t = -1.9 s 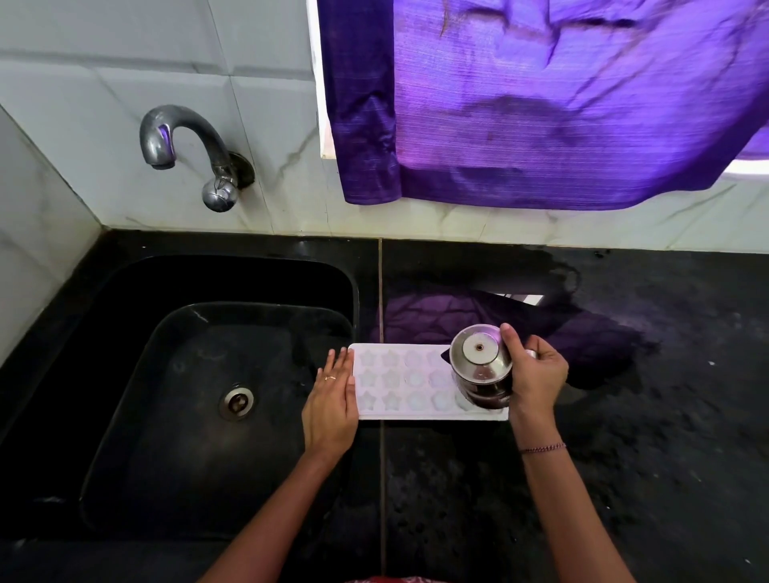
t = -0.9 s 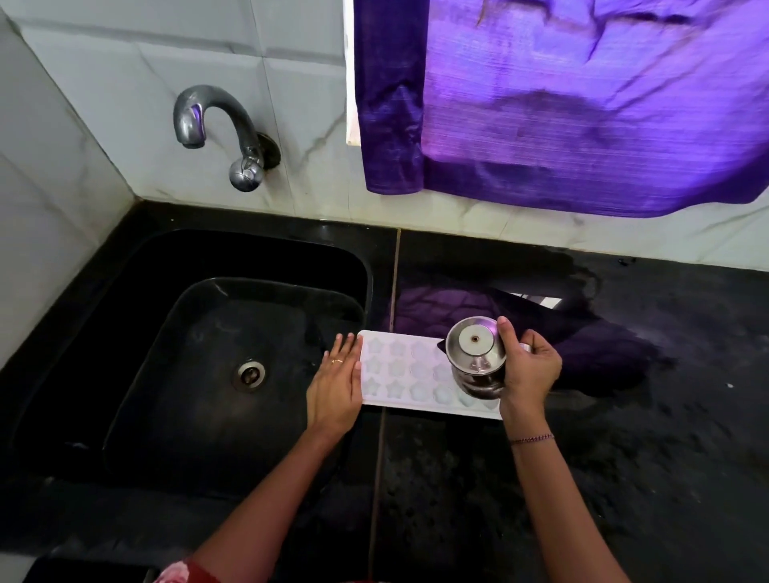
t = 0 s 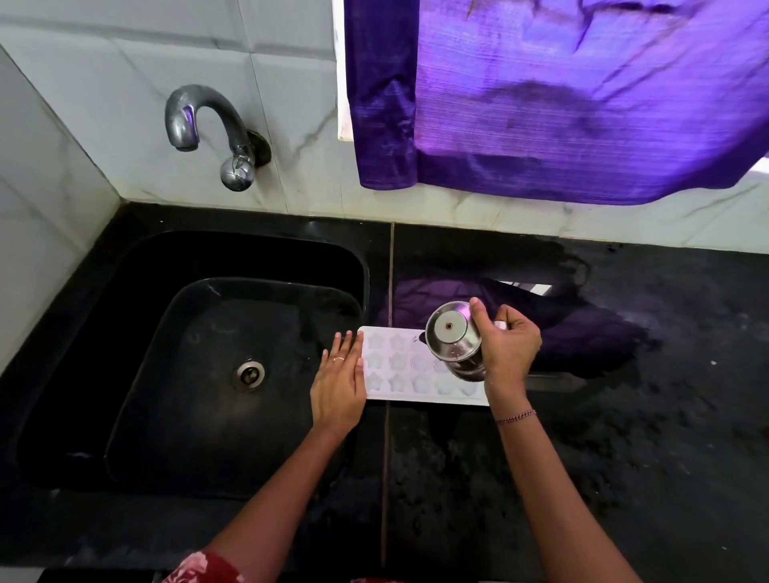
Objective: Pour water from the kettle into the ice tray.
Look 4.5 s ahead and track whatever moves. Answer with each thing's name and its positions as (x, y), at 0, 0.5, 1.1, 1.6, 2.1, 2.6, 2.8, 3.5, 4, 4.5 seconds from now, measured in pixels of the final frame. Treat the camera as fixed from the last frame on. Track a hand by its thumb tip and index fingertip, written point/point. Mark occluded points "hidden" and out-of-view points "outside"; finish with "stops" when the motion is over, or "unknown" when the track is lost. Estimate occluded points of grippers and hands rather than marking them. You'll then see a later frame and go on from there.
small steel kettle: (458, 339) (458, 342) (432, 345) (427, 342) (429, 360) (423, 372) (424, 372) (437, 376) (445, 381) (448, 380)
right hand: (472, 299)/(494, 333) (482, 306)/(502, 344) (454, 304)/(473, 346) (446, 302)/(462, 343) (453, 324)/(473, 363) (441, 337)/(462, 379) (441, 337)/(458, 379) (464, 343)/(482, 385) (470, 347)/(485, 393) (474, 345)/(488, 390)

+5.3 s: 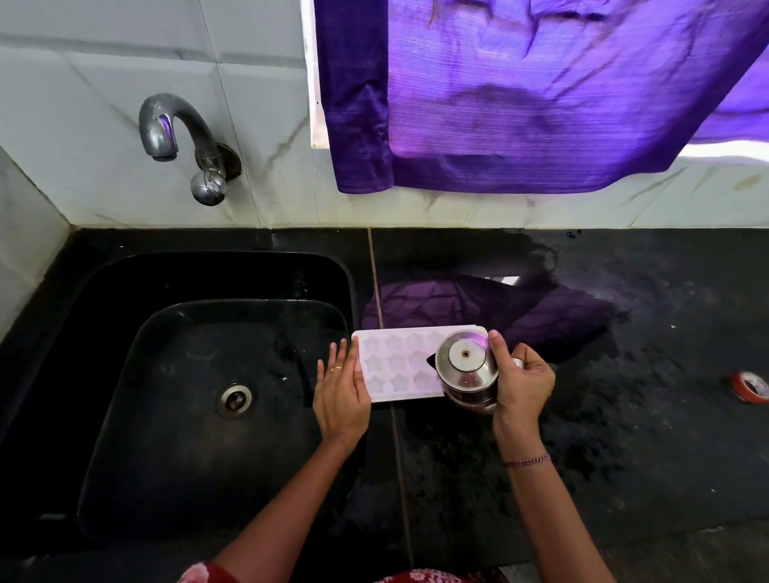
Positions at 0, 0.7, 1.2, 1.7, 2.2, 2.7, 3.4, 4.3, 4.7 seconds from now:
small steel kettle: (469, 368) (483, 371) (490, 369) (495, 372) (505, 370) (513, 367) (528, 374) (536, 367) (552, 373)
right hand: (491, 332)/(515, 372) (504, 336)/(527, 376) (515, 334)/(536, 377) (522, 338)/(542, 381) (528, 337)/(548, 379) (539, 333)/(561, 378) (561, 343)/(578, 387) (568, 336)/(585, 382) (586, 345)/(601, 390)

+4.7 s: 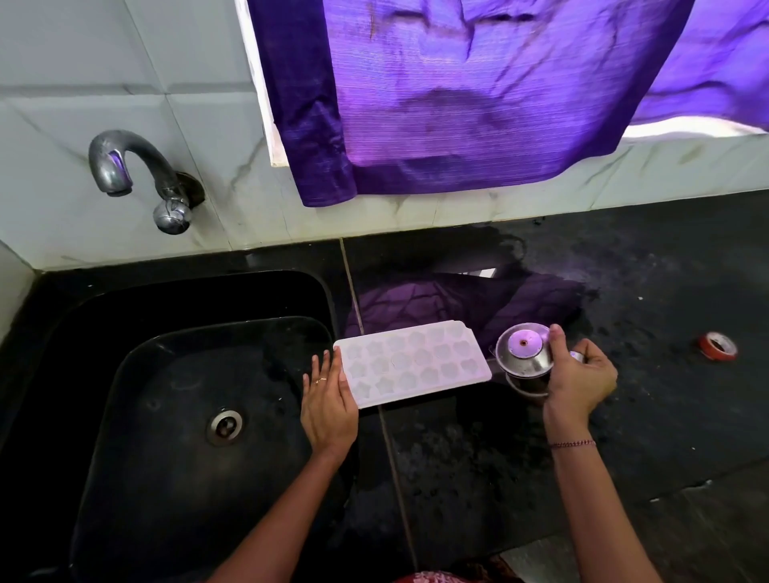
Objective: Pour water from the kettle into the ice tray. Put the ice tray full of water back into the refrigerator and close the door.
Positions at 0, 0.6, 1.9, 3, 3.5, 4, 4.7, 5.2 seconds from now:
small steel kettle: (527, 357) (530, 356) (411, 328) (384, 287) stops
white ice tray: (411, 363) (411, 363) (411, 363) (411, 363) (411, 363) (411, 363) (392, 372) (343, 392)
left hand: (338, 375)/(331, 350) (339, 375)/(332, 350) (375, 304)/(388, 298) (362, 271)/(358, 262) (330, 319)/(311, 314) (343, 374)/(336, 373) (321, 401)/(321, 399) (266, 450)/(265, 446)
right hand: (555, 326)/(572, 367) (554, 323)/(572, 364) (438, 294)/(437, 312) (396, 260)/(396, 257) (438, 293)/(448, 286) (476, 347)/(480, 348) (461, 365)/(458, 362) (416, 362)/(412, 358)

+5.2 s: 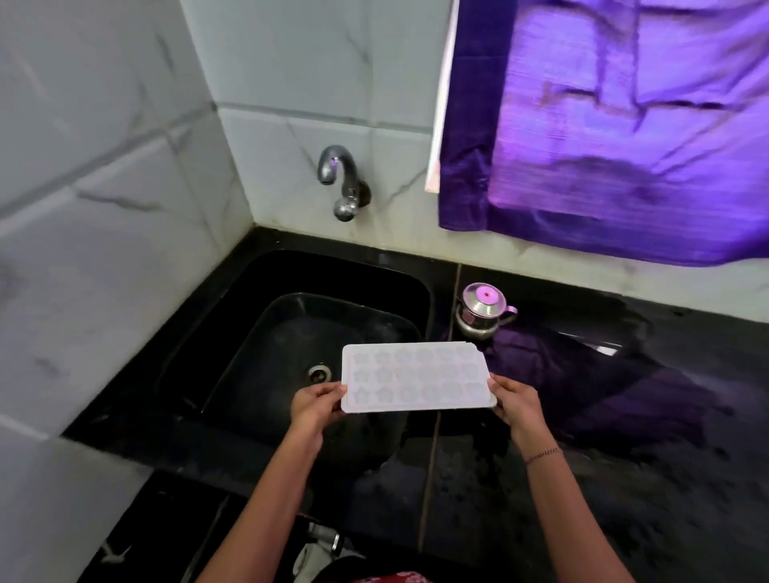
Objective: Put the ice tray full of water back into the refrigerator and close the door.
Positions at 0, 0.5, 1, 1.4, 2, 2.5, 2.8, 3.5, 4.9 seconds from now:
white ice tray: (416, 376) (330, 408) (236, 540) outside outside hidden hidden hidden hidden
left hand: (345, 389)/(346, 387) (254, 455)/(256, 461) outside outside outside unknown
right hand: (486, 382)/(484, 380) (402, 384)/(398, 379) (302, 459)/(306, 450) (217, 578)/(223, 556) outside outside unknown

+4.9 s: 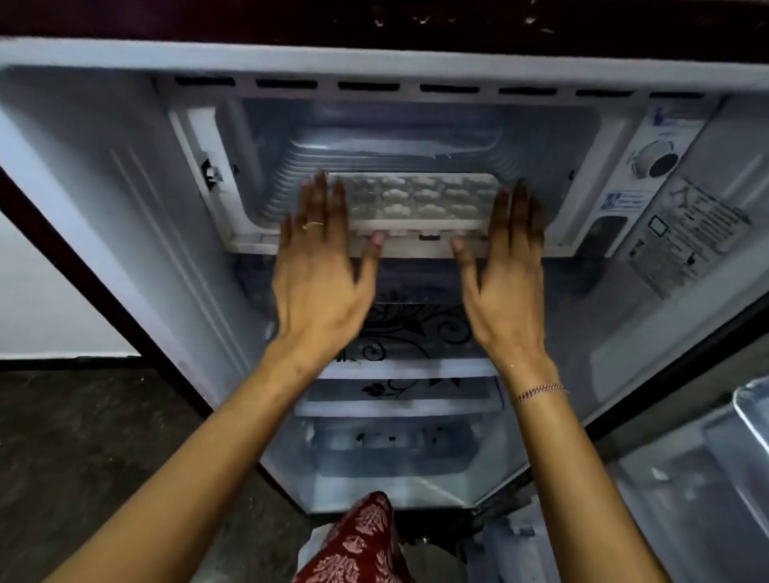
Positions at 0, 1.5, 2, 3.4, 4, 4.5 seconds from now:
white ice tray: (411, 201) (404, 173) stops
maroon refrigerator door: (685, 499) (685, 499) (685, 499) outside outside outside
left hand: (378, 228)/(335, 175) (344, 205)/(344, 206) (353, 428)/(347, 418) unknown
right hand: (459, 232)/(509, 188) (444, 213)/(441, 188) (470, 424)/(456, 392) unknown

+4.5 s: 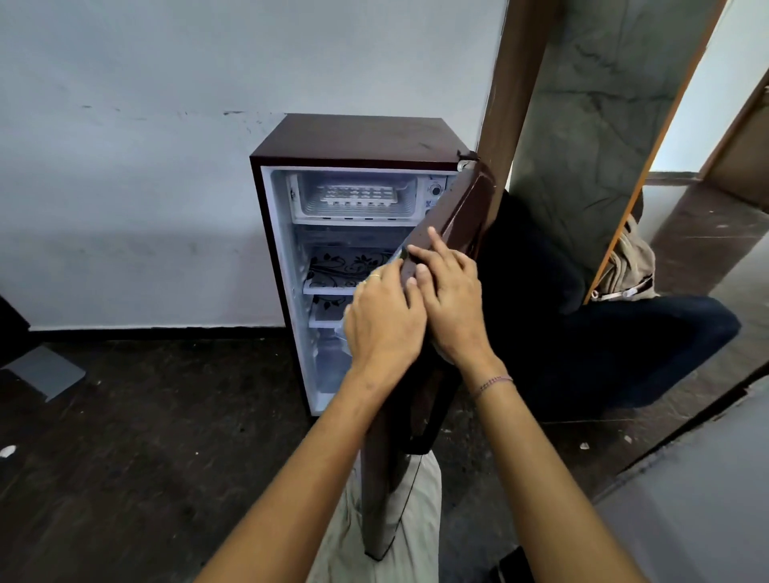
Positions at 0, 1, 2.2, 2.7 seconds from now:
maroon refrigerator door: (421, 361) (352, 260) (353, 241) (352, 241)
left hand: (411, 271)/(403, 258) (242, 195)/(236, 185) (275, 248)/(279, 243) (274, 244)/(277, 242)
right hand: (420, 264)/(408, 246) (272, 201)/(285, 183) (269, 273)/(274, 270) (269, 272)/(274, 266)

